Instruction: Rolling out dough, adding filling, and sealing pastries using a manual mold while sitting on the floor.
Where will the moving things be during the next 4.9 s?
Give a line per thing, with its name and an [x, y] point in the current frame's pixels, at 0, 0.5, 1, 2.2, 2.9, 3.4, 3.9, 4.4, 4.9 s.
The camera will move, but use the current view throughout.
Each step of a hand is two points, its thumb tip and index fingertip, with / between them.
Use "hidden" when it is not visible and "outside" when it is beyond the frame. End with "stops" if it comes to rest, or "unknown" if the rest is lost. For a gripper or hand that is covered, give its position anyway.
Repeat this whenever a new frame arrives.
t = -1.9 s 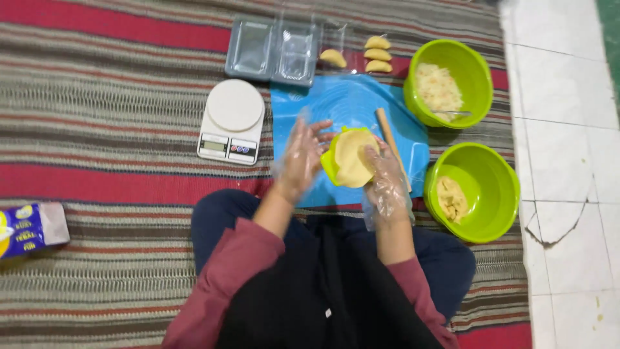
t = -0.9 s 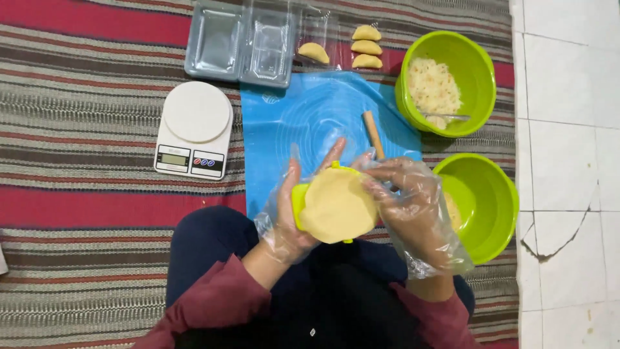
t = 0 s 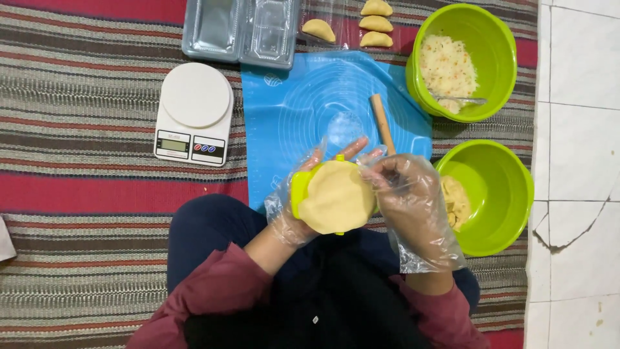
lime green pastry mold: [333, 196] [334, 199] [340, 208] [348, 209] [346, 213] [338, 203] [343, 204] [348, 210] [350, 210]
round flat dough wrapper: [337, 197] [337, 201] [343, 211] [351, 210] [350, 219] [342, 203] [346, 206] [352, 212] [352, 211]
left hand: [319, 146]/[366, 138] [324, 150]/[365, 148] [320, 161]/[363, 172] [334, 160]/[375, 179] [314, 161]/[355, 163] [327, 161]/[360, 166] [327, 174]/[343, 179] [339, 197]/[356, 175] [347, 176]/[358, 168]
right hand: [373, 173]/[376, 173] [368, 173]/[370, 171] [336, 187]/[335, 167] [375, 159]/[372, 162] [344, 198]/[333, 186] [366, 170]/[368, 166] [353, 179]/[356, 174] [365, 178]/[369, 175] [367, 178]/[368, 173]

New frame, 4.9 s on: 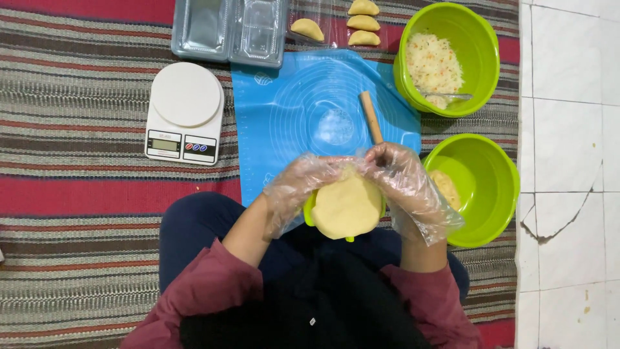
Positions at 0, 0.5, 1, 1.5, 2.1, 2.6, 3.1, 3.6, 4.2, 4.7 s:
lime green pastry mold: [345, 204] [342, 201] [338, 190] [342, 169] [350, 177] [346, 178] [334, 169] [327, 159] [337, 177] [340, 178]
round flat dough wrapper: [347, 205] [343, 200] [340, 187] [345, 169] [352, 178] [346, 177] [337, 170] [331, 162] [338, 179] [348, 184]
left hand: [341, 170]/[352, 162] [337, 167]/[347, 158] [329, 153]/[336, 144] [314, 140]/[324, 128] [327, 163]/[341, 147] [322, 153]/[336, 135] [317, 162]/[322, 142] [313, 153]/[307, 135] [322, 151]/[329, 136] [332, 176]/[341, 159]
right hand: [361, 172]/[361, 167] [379, 144]/[372, 147] [358, 158]/[361, 164] [358, 159]/[361, 136] [375, 156]/[363, 138] [396, 139]/[388, 126] [357, 154]/[358, 138] [352, 159]/[359, 144] [353, 165]/[356, 148] [368, 163]/[371, 159]

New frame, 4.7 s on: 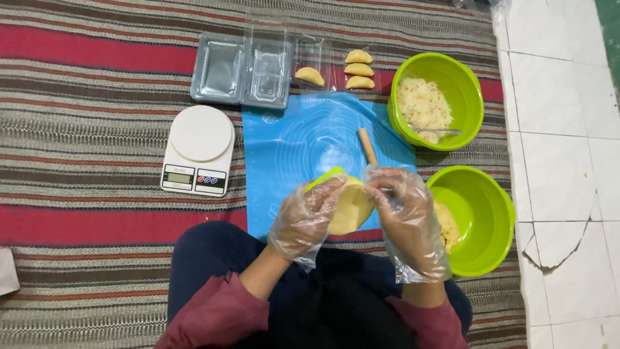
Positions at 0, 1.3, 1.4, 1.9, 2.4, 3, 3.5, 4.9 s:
lime green pastry mold: [341, 200] [337, 190] [338, 189] [338, 192] [336, 185] [319, 181] [316, 180] [335, 190]
round flat dough wrapper: [348, 205] [339, 193] [338, 193] [337, 192] [334, 185] [318, 180] [316, 179] [339, 192]
left hand: [334, 198]/[341, 182] [318, 173]/[322, 163] [316, 175]/[322, 163] [311, 170]/[320, 163] [307, 167]/[312, 158] [290, 168]/[289, 159] [288, 167]/[290, 158] [315, 193]/[288, 154]
right hand: [364, 185]/[368, 181] [385, 166]/[369, 166] [370, 174]/[360, 173] [367, 172]/[361, 178] [367, 161]/[363, 164] [358, 170]/[344, 161] [352, 177]/[344, 163] [378, 172]/[368, 168]

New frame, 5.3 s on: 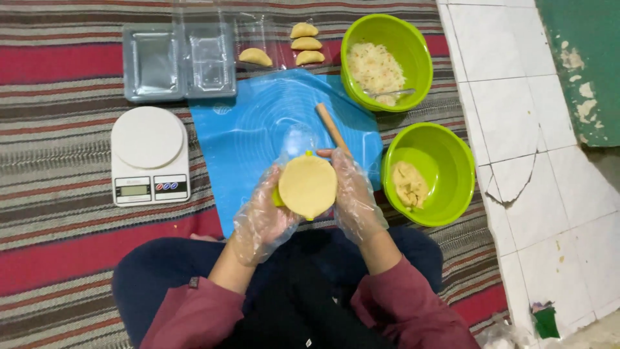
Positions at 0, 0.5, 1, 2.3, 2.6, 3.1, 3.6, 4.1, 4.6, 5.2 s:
lime green pastry mold: [306, 186] [317, 146] [310, 130] [307, 133] [310, 135] [307, 134] [312, 132] [338, 113] [316, 125] [316, 123]
round flat dough wrapper: [307, 186] [315, 145] [310, 130] [307, 132] [310, 134] [308, 133] [312, 132] [339, 113] [316, 125] [317, 123]
metal spoon: [391, 93] [394, 89] [394, 83] [394, 91] [393, 87] [389, 93] [393, 91] [398, 86] [348, 108] [349, 92]
left hand: [276, 166]/[289, 165] [286, 126]/[302, 131] [288, 120]/[296, 123] [290, 125]/[293, 126] [294, 127]/[296, 128] [291, 127]/[293, 129] [297, 125]/[297, 128] [321, 106]/[325, 107] [292, 119]/[299, 118] [293, 119]/[302, 119]
right hand: [336, 147]/[316, 147] [412, 90]/[406, 90] [413, 89]/[413, 93] [403, 96]/[406, 104] [401, 96]/[395, 100] [406, 106]/[395, 102] [417, 114]/[403, 105] [424, 114]/[409, 101] [380, 130]/[356, 122] [380, 119]/[367, 118]

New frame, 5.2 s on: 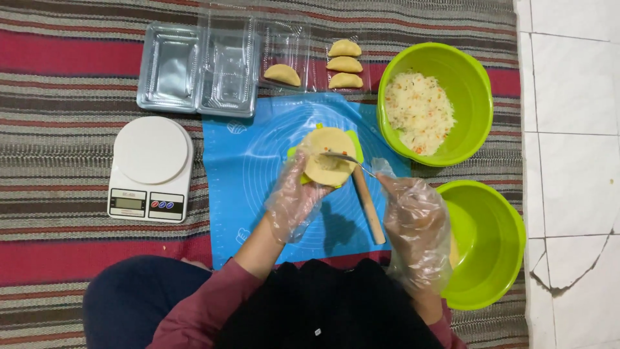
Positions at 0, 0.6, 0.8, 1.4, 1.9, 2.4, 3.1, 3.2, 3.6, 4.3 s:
metal spoon: [354, 161] [404, 140] [429, 127] [411, 130] [425, 124] [409, 121] [408, 135] [409, 135] [416, 130] [436, 135]
right hand: [394, 186]/[378, 181] [424, 162]/[420, 154] [443, 151]/[441, 149] [432, 143]/[427, 137] [437, 133]/[435, 141] [426, 140]/[420, 135] [431, 149]/[425, 148] [428, 146]/[423, 147] [430, 146]/[429, 140] [458, 157]/[457, 151]

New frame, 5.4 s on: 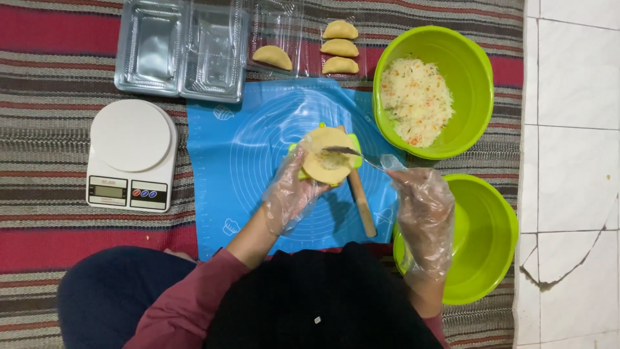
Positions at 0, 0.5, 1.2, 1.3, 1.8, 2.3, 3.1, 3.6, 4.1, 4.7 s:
lime green pastry mold: [327, 155] [326, 155] [333, 167] [333, 166] [334, 167] [325, 159] [274, 239] [271, 253] [260, 253] [241, 280]
round flat dough wrapper: [327, 155] [327, 155] [334, 167] [334, 166] [334, 167] [324, 158] [273, 236] [271, 251] [260, 253] [241, 280]
metal spoon: [360, 156] [358, 160] [364, 167] [365, 167] [362, 167] [428, 141] [404, 168] stops
left hand: [302, 145]/[313, 141] [301, 142]/[314, 138] [309, 143]/[322, 139] [310, 144]/[321, 141] [307, 144]/[322, 142] [296, 139]/[311, 137] [228, 219]/[260, 214] [213, 233]/[249, 220] [200, 231]/[237, 218] [192, 243]/[243, 220]
right hand: [399, 176]/[387, 173] [396, 179]/[386, 175] [401, 178]/[389, 175] [402, 179]/[390, 177] [404, 181]/[392, 178] [445, 165]/[446, 157] [351, 234]/[338, 213] [308, 280]/[319, 257] [308, 277]/[321, 254] [273, 302]/[281, 280]

